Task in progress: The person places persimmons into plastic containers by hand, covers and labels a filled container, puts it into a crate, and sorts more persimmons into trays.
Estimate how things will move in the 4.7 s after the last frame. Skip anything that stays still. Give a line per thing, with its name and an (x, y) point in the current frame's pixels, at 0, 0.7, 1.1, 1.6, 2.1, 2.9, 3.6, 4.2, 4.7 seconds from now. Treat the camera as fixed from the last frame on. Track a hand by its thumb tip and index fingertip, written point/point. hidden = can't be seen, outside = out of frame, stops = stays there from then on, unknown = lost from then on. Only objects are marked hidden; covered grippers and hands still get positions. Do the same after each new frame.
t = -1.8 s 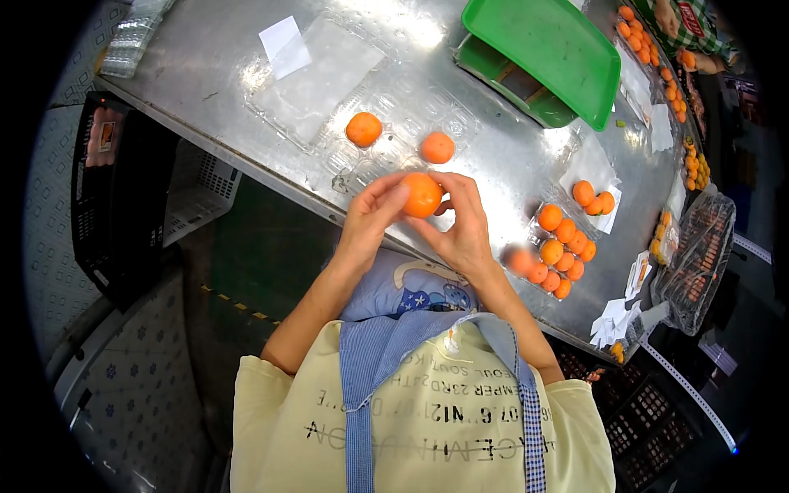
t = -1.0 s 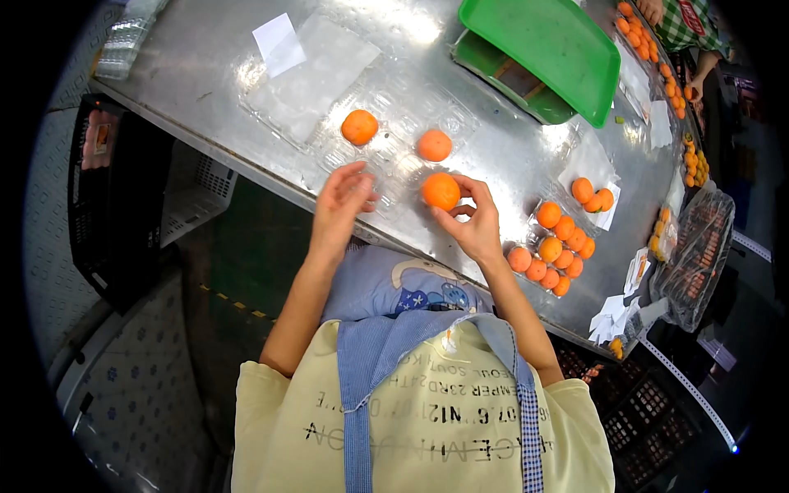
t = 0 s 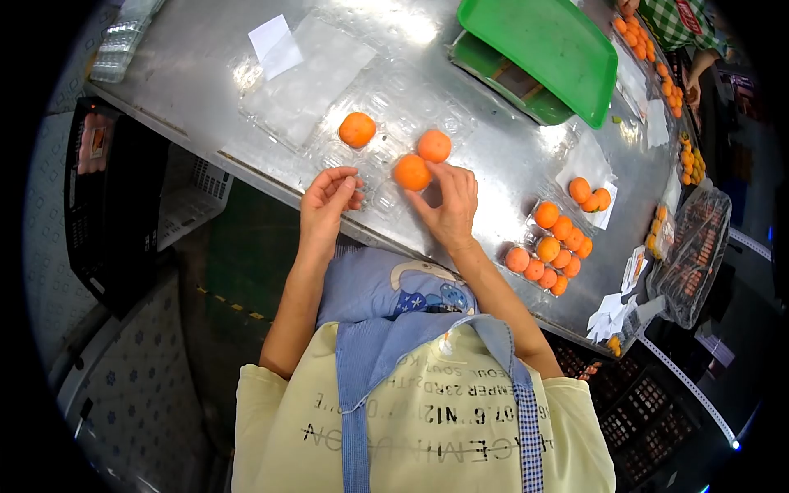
orange persimmon: (412, 173) (439, 162) (442, 162) (442, 162) (435, 168) stops
orange persimmon: (357, 129) (357, 129) (357, 129) (357, 129) (360, 128) (392, 166) (411, 186) (419, 204) (438, 205)
right hand: (413, 194)/(432, 164) (448, 164)/(444, 131) (445, 160)/(443, 130) (445, 160)/(444, 131) (467, 160)/(466, 144) (450, 192)/(458, 153) (441, 211)/(451, 178) (447, 194)/(444, 185) (438, 226)/(451, 180)

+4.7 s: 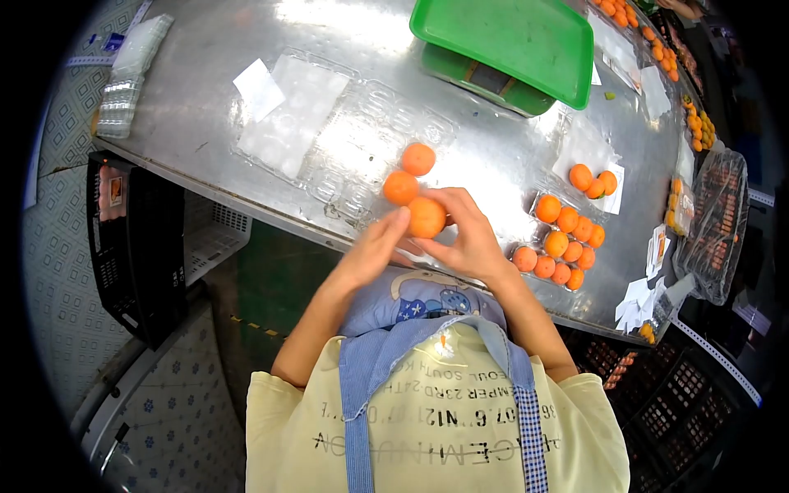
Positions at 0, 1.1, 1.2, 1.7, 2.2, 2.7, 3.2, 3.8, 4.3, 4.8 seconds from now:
orange persimmon: (401, 187) (401, 187) (401, 187) (405, 196) (490, 242) (594, 294) (610, 292) (633, 251) stops
orange persimmon: (424, 217) (463, 224) (465, 231) (495, 267) (599, 279) (609, 269) (622, 274) stops
clear plastic clamshell container: (341, 137) (323, 135) stops
left hand: (397, 205)/(412, 207) (322, 151)/(307, 137) (337, 166)/(323, 151) (398, 188)/(363, 180) (455, 219)/(433, 192) (577, 294)/(574, 260) (593, 285)/(588, 257) (568, 263)/(563, 250) (550, 262)/(548, 252) (548, 265)/(548, 258)
right hand: (424, 238)/(428, 192) (454, 242)/(469, 206) (455, 246)/(471, 212) (486, 282)/(501, 250) (586, 288)/(604, 267) (601, 273)/(618, 261) (587, 299)/(607, 274) (624, 250)/(635, 242) (605, 263)/(621, 252) (586, 267)/(600, 253)

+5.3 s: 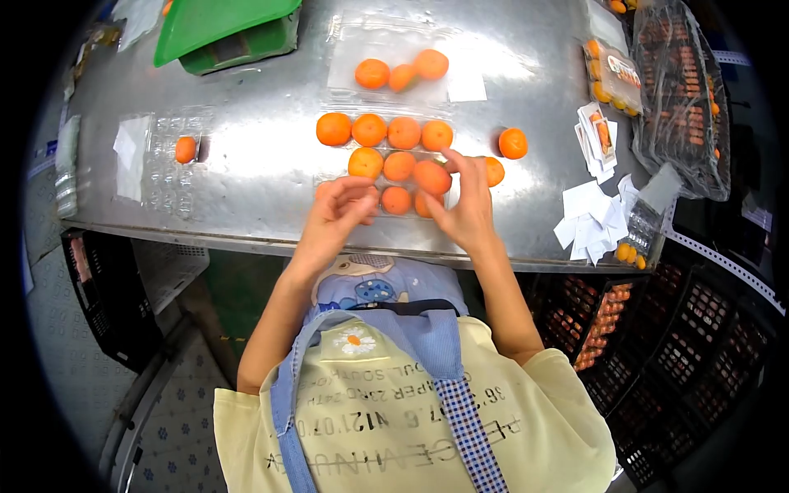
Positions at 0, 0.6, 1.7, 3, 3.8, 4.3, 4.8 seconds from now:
reddish persimmon with green calyx: (432, 176) (367, 186) (378, 197) (378, 214) (242, 225) (166, 198) (178, 182)
left hand: (366, 195)/(372, 181) (329, 171)/(389, 176) (393, 225)/(359, 164) (354, 220)/(370, 182) (221, 254)/(229, 191) (169, 208)/(155, 187) (181, 185)/(161, 174)
right hand: (426, 194)/(442, 151) (429, 199)/(450, 161) (410, 204)/(418, 167) (386, 244)/(396, 185) (315, 238)/(310, 193) (259, 222)/(248, 196) (261, 213)/(250, 200)

